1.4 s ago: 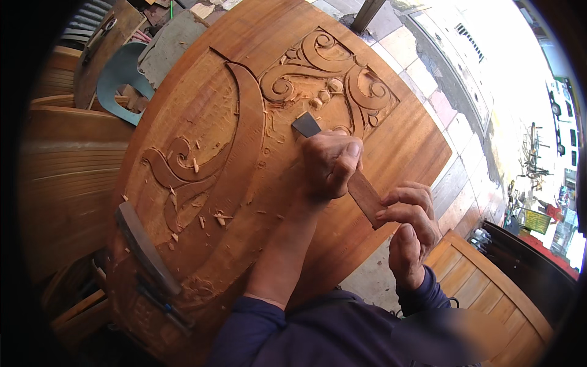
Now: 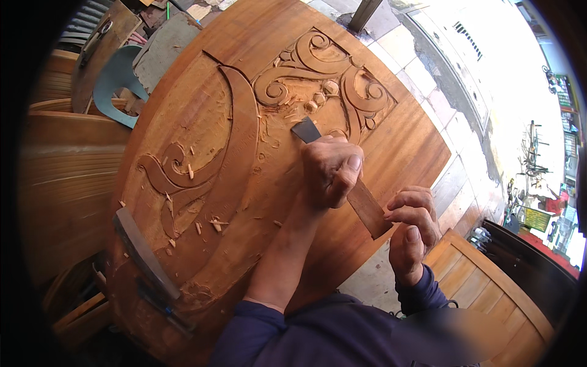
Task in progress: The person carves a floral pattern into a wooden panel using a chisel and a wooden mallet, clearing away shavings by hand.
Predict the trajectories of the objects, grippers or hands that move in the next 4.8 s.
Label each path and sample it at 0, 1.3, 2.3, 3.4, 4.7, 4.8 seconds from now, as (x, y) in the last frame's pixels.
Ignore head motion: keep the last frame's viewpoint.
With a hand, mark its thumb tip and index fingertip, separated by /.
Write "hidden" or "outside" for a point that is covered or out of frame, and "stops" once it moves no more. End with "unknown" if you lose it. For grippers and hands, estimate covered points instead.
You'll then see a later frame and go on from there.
wide chisel with wooden handle: (344, 178) (348, 178) (351, 179) (353, 179) (379, 174) (381, 173)
left hand: (358, 160)/(351, 174) (360, 155)/(355, 173) (381, 166)/(359, 178) (372, 157)/(368, 154) (337, 147)/(341, 135) (343, 150)/(340, 134)
right hand: (406, 227)/(389, 216) (396, 219)/(384, 212) (366, 201)/(368, 190) (373, 212)/(374, 183) (390, 209)/(394, 183) (391, 210)/(396, 183)

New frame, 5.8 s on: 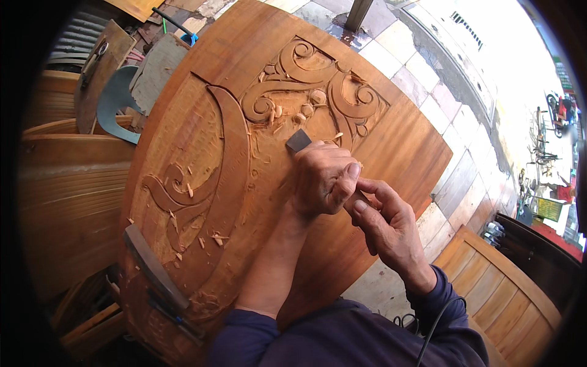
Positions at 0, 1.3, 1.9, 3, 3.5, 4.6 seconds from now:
wide chisel with wooden handle: (337, 183) (335, 186) (335, 185) (359, 155) (358, 155) (323, 185)
left hand: (355, 168)/(347, 180) (349, 167)/(341, 179) (348, 166)/(343, 179) (291, 113)/(291, 101) (277, 119)/(268, 105) (317, 134)/(318, 125)
right hand: (358, 204)/(353, 186) (352, 207)/(353, 189) (356, 204)/(354, 193) (376, 194)/(377, 167) (375, 193)/(376, 166) (349, 216)/(343, 197)

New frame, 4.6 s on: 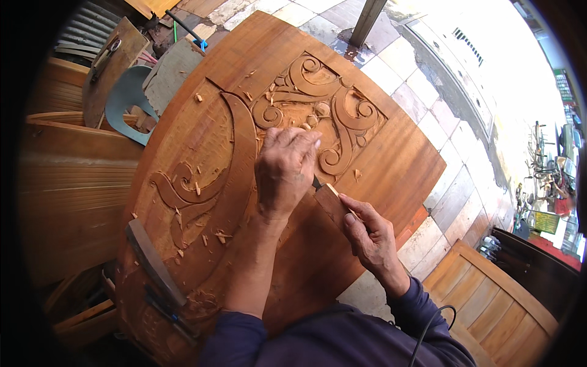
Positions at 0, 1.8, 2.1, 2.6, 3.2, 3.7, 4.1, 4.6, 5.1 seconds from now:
wide chisel with wooden handle: (323, 191) (326, 184) (323, 189) (324, 184) (326, 181) (323, 183) (317, 181) (319, 175) (320, 196)
left hand: (320, 142)/(321, 135) (342, 163)/(325, 176) (339, 166)/(333, 179) (344, 162)/(327, 173) (342, 158)/(327, 171) (339, 163)/(326, 176) (334, 159)/(321, 171) (331, 156)/(327, 170) (345, 194)/(336, 187)
right hand: (347, 220)/(341, 203) (344, 197)/(337, 185) (356, 205)/(350, 189) (381, 229)/(357, 224) (374, 207)/(355, 209) (375, 226)/(360, 224) (354, 226)/(345, 221) (357, 196)/(349, 204) (331, 219)/(330, 201)

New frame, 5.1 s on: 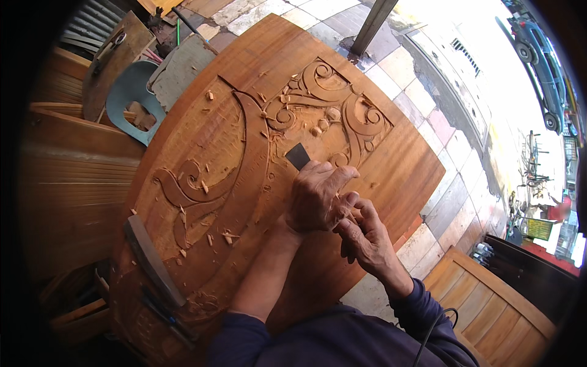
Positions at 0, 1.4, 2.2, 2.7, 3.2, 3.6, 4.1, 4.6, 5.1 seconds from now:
wide chisel with wooden handle: (330, 196) (334, 185) (327, 180) (309, 185) (305, 221) stops
left hand: (356, 194)/(346, 188) (350, 161)/(339, 174) (342, 153)/(330, 168) (329, 189)/(323, 180) (267, 108)/(268, 100) (329, 145)/(324, 120) (331, 157)/(334, 142) (329, 107)/(329, 105) (320, 116)/(322, 83)
right hand: (341, 219)/(338, 203) (367, 206)/(356, 207) (352, 203)/(343, 200) (325, 213)/(338, 189) (321, 248)/(329, 228) (328, 249)/(334, 227) stops

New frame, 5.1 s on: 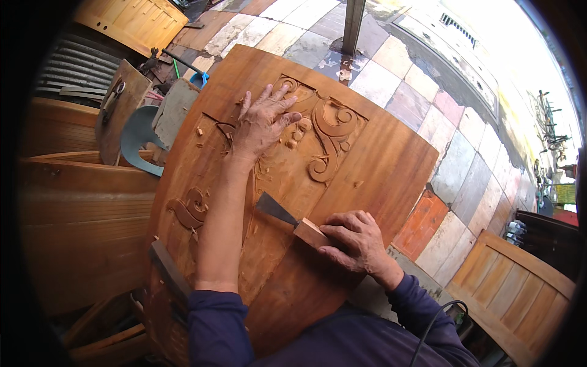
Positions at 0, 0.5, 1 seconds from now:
wide chisel with wooden handle: (299, 227) (303, 223) (284, 246)
left hand: (300, 128)/(296, 97) (283, 94)/(278, 81) (262, 278)/(250, 261)
right hand: (322, 250)/(325, 229) (325, 252)/(325, 224) (317, 264)/(302, 242)

